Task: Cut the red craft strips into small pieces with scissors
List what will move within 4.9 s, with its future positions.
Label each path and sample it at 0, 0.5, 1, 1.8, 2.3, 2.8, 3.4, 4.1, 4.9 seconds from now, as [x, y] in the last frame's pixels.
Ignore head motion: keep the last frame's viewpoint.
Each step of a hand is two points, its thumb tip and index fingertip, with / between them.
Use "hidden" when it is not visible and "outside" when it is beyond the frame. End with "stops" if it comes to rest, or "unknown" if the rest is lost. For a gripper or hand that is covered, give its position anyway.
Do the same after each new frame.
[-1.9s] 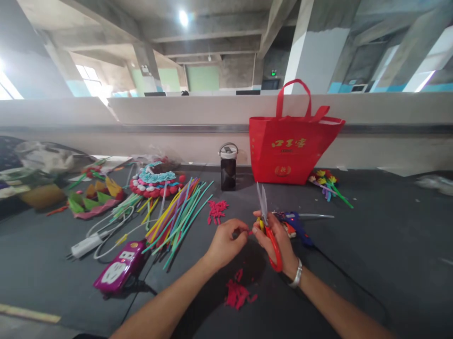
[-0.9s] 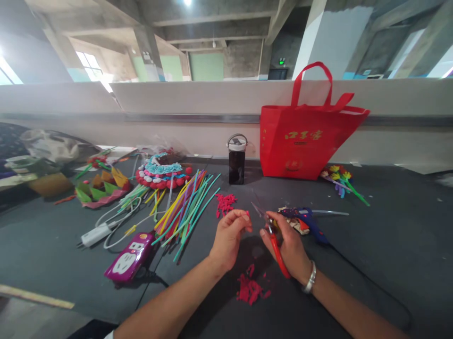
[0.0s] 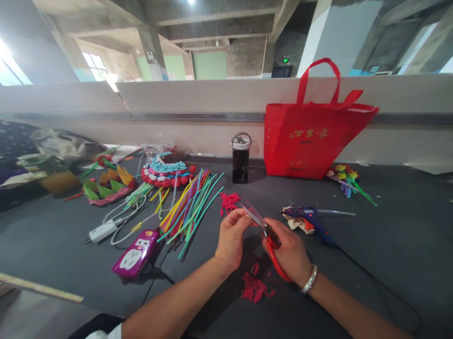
scissors with red and yellow handles: [266, 233] [267, 232] [266, 233] [277, 226] [277, 229] [269, 227] [278, 229] [268, 233] [270, 232]
small red craft strip: [249, 211] [251, 212] [249, 211] [257, 218] [262, 224] [265, 227] [267, 229] [251, 213] [251, 213]
left hand: [252, 215]/[252, 217] [252, 215]/[251, 215] [251, 215]/[251, 218] [258, 221]/[257, 222] [263, 228]/[261, 227] [267, 234]/[269, 233] [264, 240]/[266, 238] [254, 216]/[251, 214] [254, 217]/[251, 219]
right hand: [268, 236]/[261, 221] [268, 234]/[262, 221] [268, 236]/[261, 222] [272, 227]/[270, 214] [276, 228]/[269, 209] [275, 232]/[267, 211] [271, 232]/[268, 216] [272, 239]/[261, 220] [275, 236]/[264, 221]

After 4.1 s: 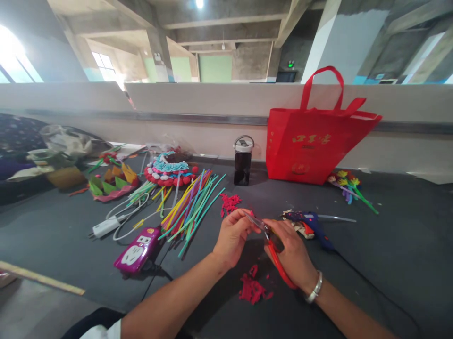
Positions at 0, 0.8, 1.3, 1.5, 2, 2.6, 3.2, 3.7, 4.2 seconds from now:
scissors with red and yellow handles: [268, 235] [270, 235] [269, 235] [269, 235] [269, 236] [269, 236] [269, 236] [268, 237] [282, 229]
small red craft strip: [252, 215] [252, 215] [252, 215] [249, 214] [248, 213] [247, 213] [246, 212] [249, 214] [261, 224]
left hand: [254, 218]/[252, 216] [255, 218]/[252, 220] [256, 218]/[252, 220] [255, 219]/[252, 220] [255, 219]/[251, 221] [255, 219]/[251, 221] [255, 220]/[251, 221] [255, 219]/[251, 220] [263, 227]/[260, 225]
right hand: [272, 242]/[262, 222] [275, 239]/[265, 224] [275, 238]/[265, 224] [274, 239]/[264, 224] [274, 239]/[264, 224] [275, 239]/[264, 225] [274, 239]/[264, 225] [272, 240]/[263, 226] [273, 230]/[273, 217]

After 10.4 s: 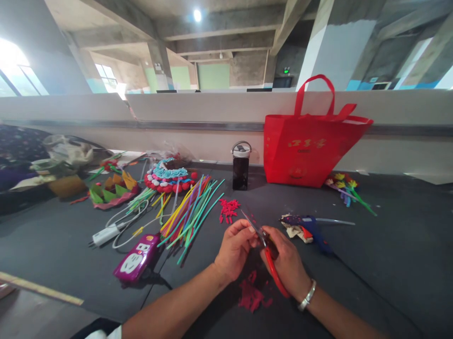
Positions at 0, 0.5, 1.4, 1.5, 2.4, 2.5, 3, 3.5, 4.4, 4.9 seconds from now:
scissors with red and yellow handles: [265, 245] [265, 245] [266, 245] [265, 245] [275, 236] [275, 235] [276, 236] [280, 233] [273, 238] [278, 236]
small red craft strip: [255, 226] [255, 226] [255, 226] [254, 226] [227, 208] hidden hidden hidden hidden hidden
small red craft strip: hidden hidden hidden hidden hidden hidden hidden [266, 252] [258, 245] [257, 238]
left hand: [256, 229]/[254, 231] [256, 230]/[254, 231] [255, 229]/[254, 230] [255, 228]/[253, 229] [228, 211]/[229, 209] [235, 215]/[236, 214] [254, 272]/[253, 276] [263, 259]/[264, 260] [253, 239]/[255, 240] [258, 241]/[257, 244]
right hand: [267, 247]/[259, 230] [267, 248]/[258, 232] [268, 248]/[257, 234] [267, 247]/[259, 233] [269, 237]/[266, 229] [269, 237]/[266, 228] [268, 237]/[266, 227] [270, 236]/[269, 225] [265, 243]/[263, 231] [267, 239]/[268, 226]

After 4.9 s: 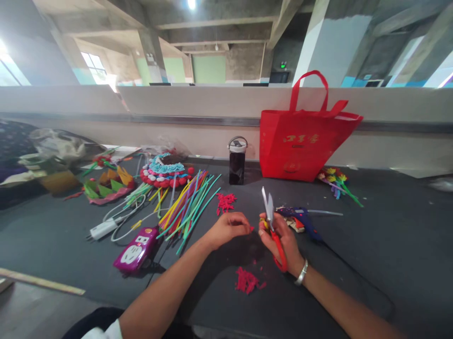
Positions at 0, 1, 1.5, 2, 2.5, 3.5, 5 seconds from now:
scissors with red and yellow handles: [271, 226] [268, 222] [263, 214] [267, 214] [266, 217] [268, 216] [274, 210]
small red craft strip: [252, 229] [252, 219] [249, 219] [252, 224] [250, 220] [254, 221] [258, 218]
left hand: [253, 231]/[252, 234] [252, 222]/[252, 225] [250, 221]/[250, 223] [248, 223]/[248, 223] [250, 219]/[248, 223] [252, 223]/[252, 221] [251, 224]/[253, 218]
right hand: [261, 230]/[262, 218] [259, 226]/[260, 214] [252, 217]/[256, 204] [254, 220]/[259, 206] [252, 223]/[257, 206] [255, 220]/[259, 207] [262, 215]/[266, 203]

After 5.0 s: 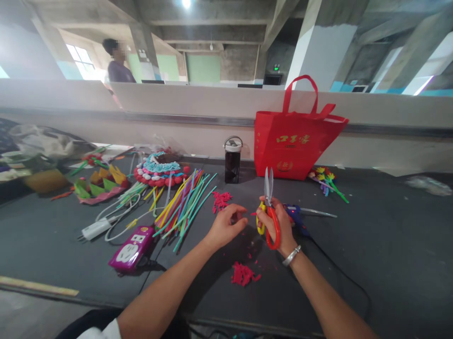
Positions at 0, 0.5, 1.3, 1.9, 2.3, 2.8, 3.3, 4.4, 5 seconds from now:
scissors with red and yellow handles: [268, 206] [259, 213] [247, 224] [247, 223] [248, 224] [263, 215] [264, 214] [253, 218] [246, 221]
small red craft strip: [253, 215] [248, 222] [234, 201] [234, 203] [234, 203] [246, 214] [250, 218] [237, 202] [235, 202]
left hand: [247, 220]/[248, 215] [245, 227]/[245, 227] [234, 207]/[233, 208] [235, 206]/[234, 208] [234, 206]/[234, 208] [245, 219]/[243, 220] [249, 222]/[248, 224] [237, 206]/[236, 208] [236, 208]/[235, 207]
right hand: [257, 211]/[261, 200] [251, 216]/[254, 204] [249, 228]/[243, 211] [250, 226]/[244, 211] [249, 225]/[244, 212] [251, 217]/[255, 205] [251, 217]/[255, 205] [251, 222]/[250, 208] [248, 228]/[243, 212]

